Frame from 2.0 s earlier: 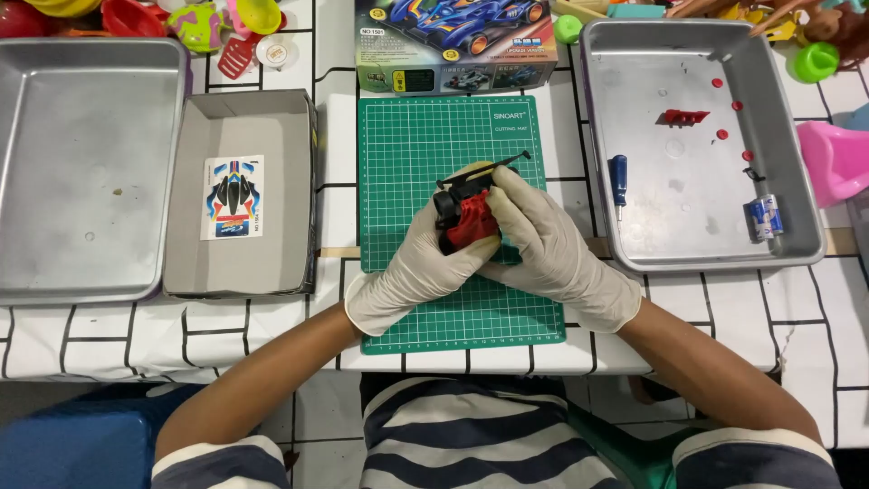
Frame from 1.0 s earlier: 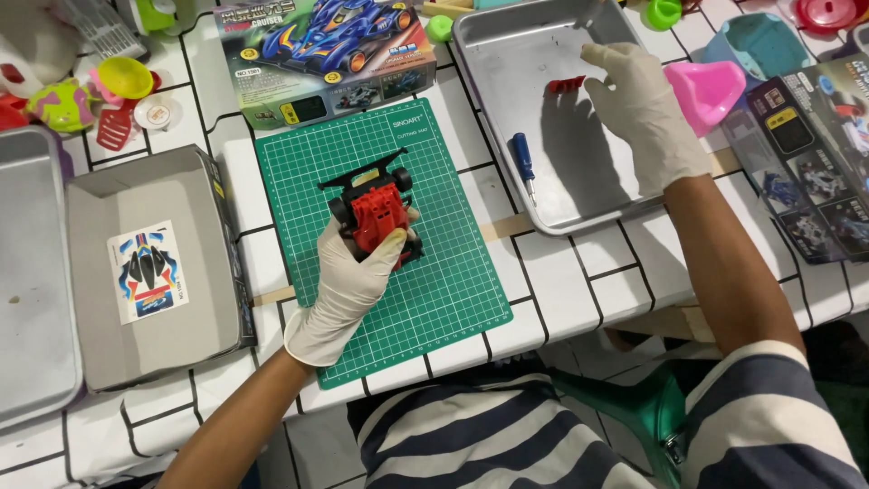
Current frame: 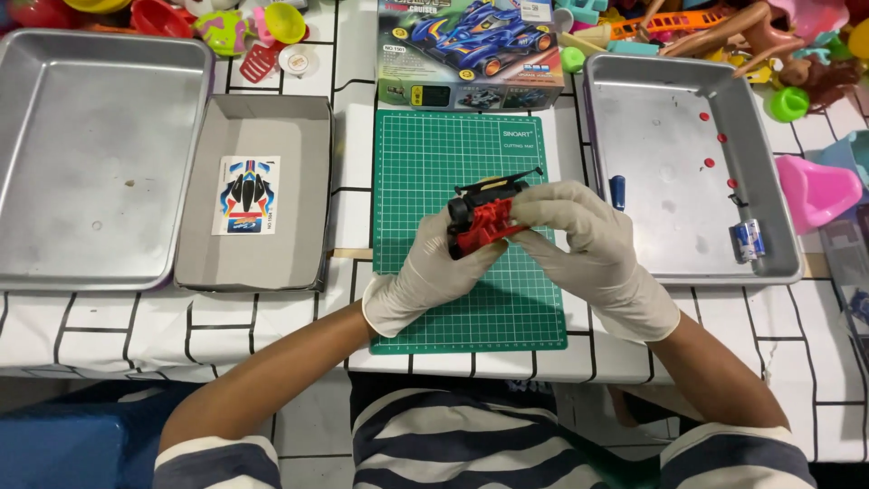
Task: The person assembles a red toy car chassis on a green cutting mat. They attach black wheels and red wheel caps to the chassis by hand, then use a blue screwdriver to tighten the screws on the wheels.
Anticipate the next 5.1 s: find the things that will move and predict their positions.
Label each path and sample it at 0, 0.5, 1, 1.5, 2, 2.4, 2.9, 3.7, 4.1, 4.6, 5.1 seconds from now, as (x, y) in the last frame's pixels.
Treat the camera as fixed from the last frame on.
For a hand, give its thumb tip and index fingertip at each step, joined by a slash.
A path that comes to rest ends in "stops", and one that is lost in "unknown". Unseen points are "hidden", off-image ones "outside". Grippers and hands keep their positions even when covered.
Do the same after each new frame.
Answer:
red and black toy car: (482, 220) (491, 227) (493, 244) (494, 255) (503, 263) (504, 272) (494, 270) (493, 232) (493, 229) (496, 232) (500, 231)
red rear wing piece: (500, 232) (513, 240) (523, 264) (523, 271) (533, 279) (535, 291) (522, 285) (511, 245) (515, 244) (516, 256) (518, 253)
small black clip: (737, 201) (737, 201) (737, 201) (737, 201) (737, 201) (737, 201) (737, 201) (688, 183) (654, 170) hidden hidden
left hand: (509, 243)/(502, 215) (514, 249)/(506, 189) (516, 266)/(514, 200) (508, 277)/(512, 236) (513, 285)/(515, 235) (518, 284)/(525, 247) (502, 278)/(495, 254) (511, 262)/(510, 197) (514, 248)/(495, 193) (510, 242)/(506, 191) (513, 238)/(511, 189)
right hand: (507, 224)/(513, 212) (523, 228)/(537, 229) (529, 249)/(536, 212) (519, 261)/(508, 220) (533, 276)/(511, 218) (517, 296)/(495, 239) (509, 281)/(486, 240) (736, 199)/(730, 191) (658, 177)/(659, 168) (528, 220)/(525, 218) (513, 228)/(528, 222)

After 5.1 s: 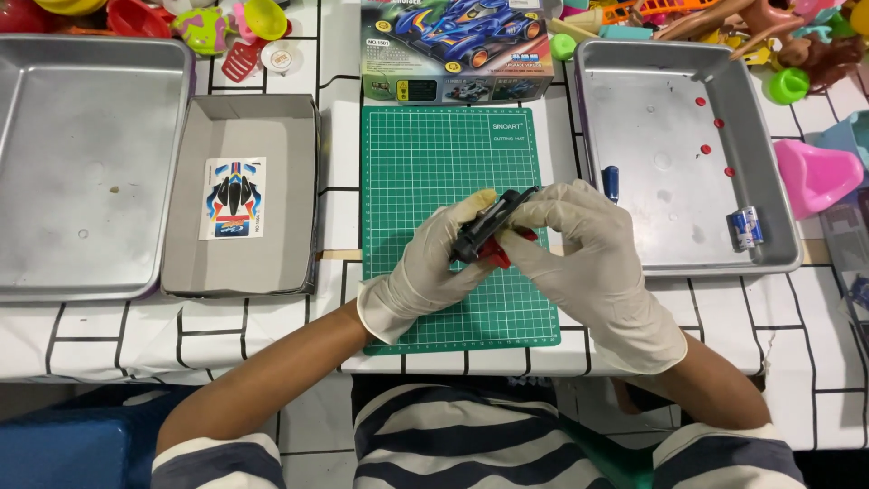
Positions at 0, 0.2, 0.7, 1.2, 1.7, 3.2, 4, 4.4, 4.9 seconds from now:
red and black toy car: (485, 231) (488, 234) (479, 230) (476, 239) (472, 238) (478, 253) (474, 258) (467, 262) (465, 270)
red rear wing piece: (502, 254) (503, 259) (497, 256) (494, 267) (488, 268) (503, 278) (500, 278) (493, 283) (493, 289)
left hand: (499, 237)/(493, 189) (501, 231)/(491, 189) (506, 236)/(486, 189) (499, 239)/(487, 198) (459, 288)/(481, 191) (490, 257)/(497, 206) (495, 271)/(500, 219) (493, 273)/(492, 212) (492, 281)/(484, 210)
right hand: (497, 228)/(511, 222) (501, 230)/(505, 230) (496, 243)/(503, 226) (499, 238)/(499, 230) (489, 245)/(493, 223) (520, 245)/(497, 239) (514, 259)/(480, 195) (501, 248)/(469, 216) (503, 258)/(458, 233)

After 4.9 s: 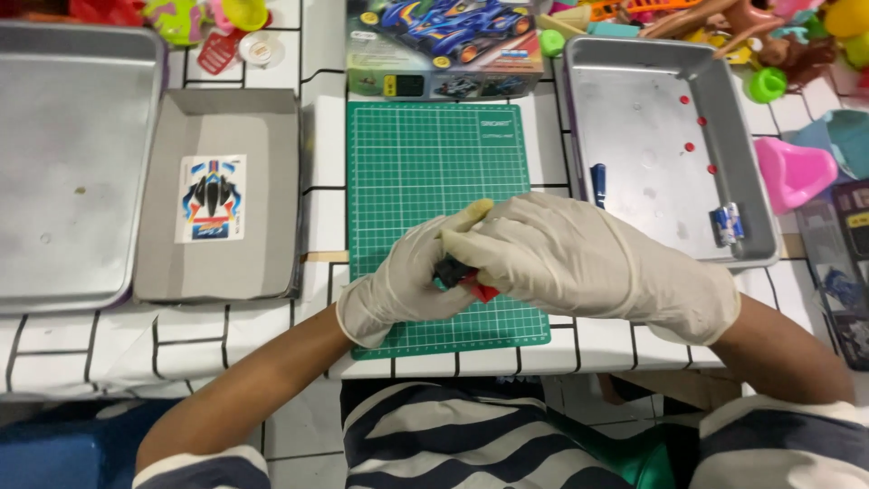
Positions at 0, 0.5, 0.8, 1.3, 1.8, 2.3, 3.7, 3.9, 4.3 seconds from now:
red and black toy car: (456, 272) (451, 210) (458, 218) (467, 227) (441, 222) (445, 199) (447, 217) stops
red rear wing piece: (485, 291) (454, 179) (462, 183) (484, 190) (473, 206) (469, 195) (473, 211) stops
small red round cap: (688, 147) (688, 147) (688, 147) (597, 182) (501, 220) (495, 229) (502, 241) stops
left hand: (483, 281)/(475, 210) (469, 219)/(456, 182) (472, 217)/(454, 186) (479, 222)/(473, 193) (455, 232)/(471, 199) (455, 216)/(461, 184) (452, 233)/(462, 186) (448, 232)/(460, 185) (451, 222)/(461, 182)
right hand: (495, 259)/(449, 235) (663, 137)/(653, 110) (703, 138)/(691, 135) (717, 136)/(699, 114) (502, 224)/(495, 194) (498, 231)/(498, 208) (506, 228)/(502, 210) (507, 230)/(503, 212) (506, 243)/(505, 222)

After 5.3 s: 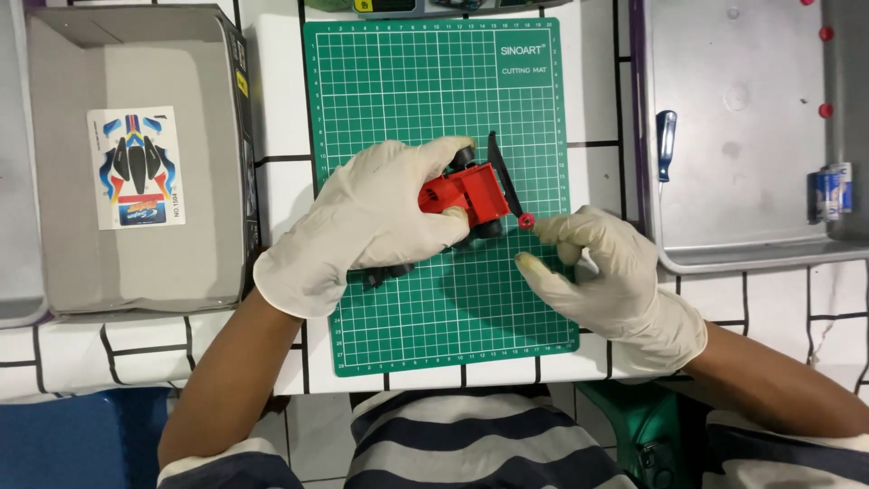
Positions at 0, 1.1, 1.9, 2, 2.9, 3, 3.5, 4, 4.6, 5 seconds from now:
red and black toy car: (445, 198) (455, 254) (458, 261) (459, 259) (457, 258) (457, 257) (456, 256) (453, 248) (451, 179) (442, 181)
red rear wing piece: (483, 193) (494, 260) (495, 265) (495, 263) (495, 264) (495, 263) (494, 261) (496, 253) (489, 128) (457, 117)
small red round cap: (525, 221) (524, 297) (517, 299) (517, 299) (518, 297) (518, 298) (519, 295) (527, 288) (535, 138) (496, 119)
small red round cap: (826, 110) hidden (523, 212) (520, 214) (518, 218) (518, 217) (515, 210) (519, 199) (462, 70) (411, 78)
left hand: (457, 215)/(472, 151) (460, 279)/(486, 221) (456, 287)/(459, 247) (457, 286)/(456, 245) (453, 286)/(454, 244) (455, 285)/(455, 244) (453, 284)/(453, 246) (455, 273)/(487, 214) (446, 153)/(456, 114) (438, 164)/(445, 127)
right hand: (526, 247)/(556, 247) (867, 90)/(865, 72) (534, 225)/(553, 163) (531, 227)/(551, 165) (523, 222)/(526, 206) (524, 224)/(526, 203) (517, 216)/(525, 211) (550, 245)/(555, 256) (820, 42)/(801, 38) (830, 40)/(819, 35)

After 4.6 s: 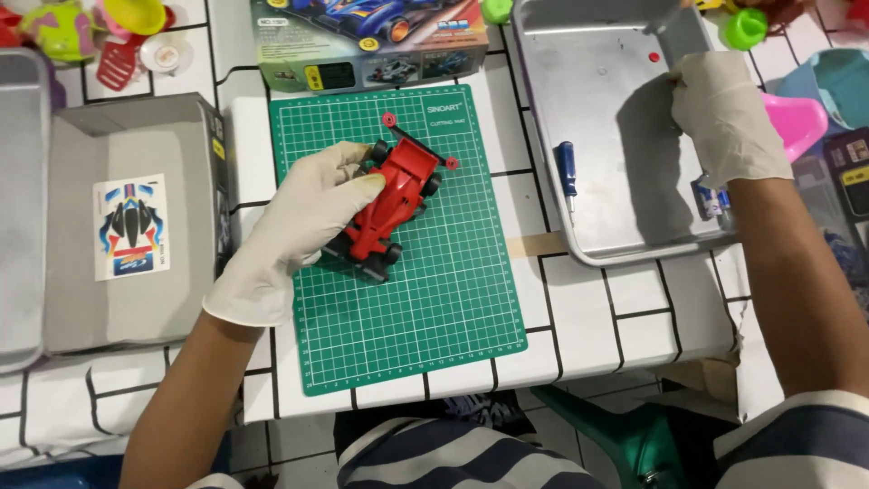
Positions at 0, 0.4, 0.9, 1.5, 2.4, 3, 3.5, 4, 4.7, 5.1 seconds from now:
red and black toy car: (390, 201) (384, 204) (387, 213) (396, 237) (396, 226) (393, 226) (393, 225) (392, 263) (403, 275) (456, 245)
red rear wing piece: (414, 159) (388, 153) (393, 165) (401, 184) (383, 185) (379, 187) (380, 185) (387, 219) (408, 229) (470, 199)
small red round cap: (451, 163) (418, 151) (434, 164) (424, 170) (401, 141) (399, 144) (399, 143) (414, 179) (433, 200) (493, 183)
small red round cap: (388, 120) (353, 129) (366, 140) (380, 153) (380, 153) (380, 153) (380, 153) (380, 153) (388, 138) (439, 135)
small red round cap: hidden hidden hidden (551, 179) (455, 273) (447, 273) (448, 273) (427, 311) (420, 336) (459, 313)
left hand: (379, 178)/(390, 153) (376, 188)/(383, 163) (398, 210)/(366, 182) (404, 221)/(364, 179) (400, 217)/(392, 182) (389, 214)/(388, 193) (390, 212)/(388, 188) (395, 250)/(398, 244) (409, 255)/(410, 249) (467, 227)/(460, 222)
right hand: (687, 85)/(675, 84) (694, 83)/(687, 80) (685, 73)/(693, 73) (554, 185)/(557, 171) (464, 279)/(455, 263) (463, 270)/(449, 260) (459, 273)/(452, 265) (487, 271)/(497, 273) (396, 140)/(392, 138) (448, 137)/(444, 130)

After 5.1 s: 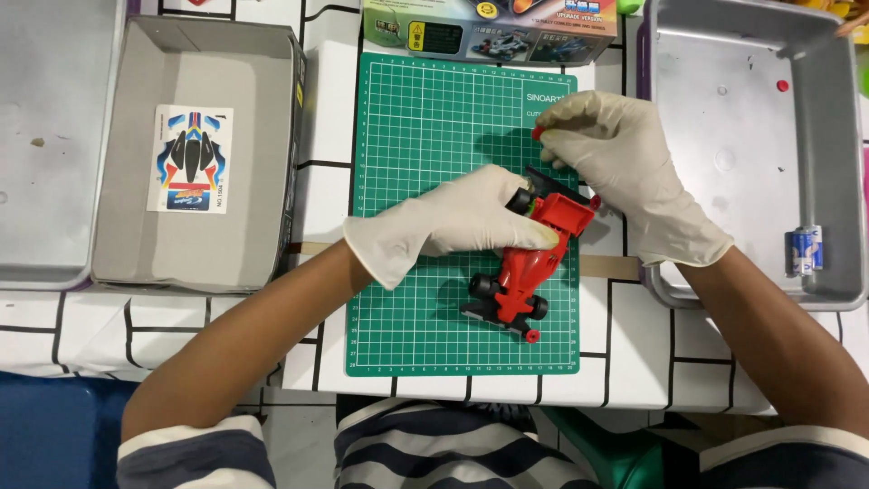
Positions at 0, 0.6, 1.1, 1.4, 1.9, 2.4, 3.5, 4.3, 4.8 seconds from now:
red and black toy car: (535, 258) (539, 248) (532, 250) (532, 253) (532, 253) (539, 257) (538, 249) (551, 208) (519, 181)
red rear wing piece: (563, 213) (567, 202) (560, 204) (559, 207) (558, 207) (567, 210) (563, 199) (558, 157) (515, 127)
small red round cap: (595, 202) hidden hidden hidden hidden hidden (592, 187) (598, 123) (540, 91)
small red round cap: (536, 133) (532, 150) (524, 159) (525, 163) (523, 165) (523, 165) (525, 158) (509, 127) (452, 110)
small red round cap: (532, 336) (541, 329) (537, 327) (538, 330) (536, 332) (545, 336) (550, 326) (588, 273) (567, 246)
small red round cap: (782, 86) (782, 86) (782, 86) (782, 86) (782, 86) (782, 86) (782, 86) (749, 96) (718, 105)
left hand: (553, 243)/(545, 234) (555, 229)/(546, 226) (553, 233)/(545, 221) (542, 233)/(531, 222) (540, 233)/(533, 223) (557, 239)/(511, 215) (556, 230)/(536, 217) (551, 208)/(555, 170) (521, 180)/(521, 155)
right hand: (545, 137)/(543, 128) (544, 145)/(531, 146) (529, 158)/(521, 141) (528, 163)/(522, 146) (523, 169)/(514, 129) (537, 157)/(512, 138) (558, 129)/(543, 102) (765, 89)/(769, 76) (717, 92)/(713, 95)

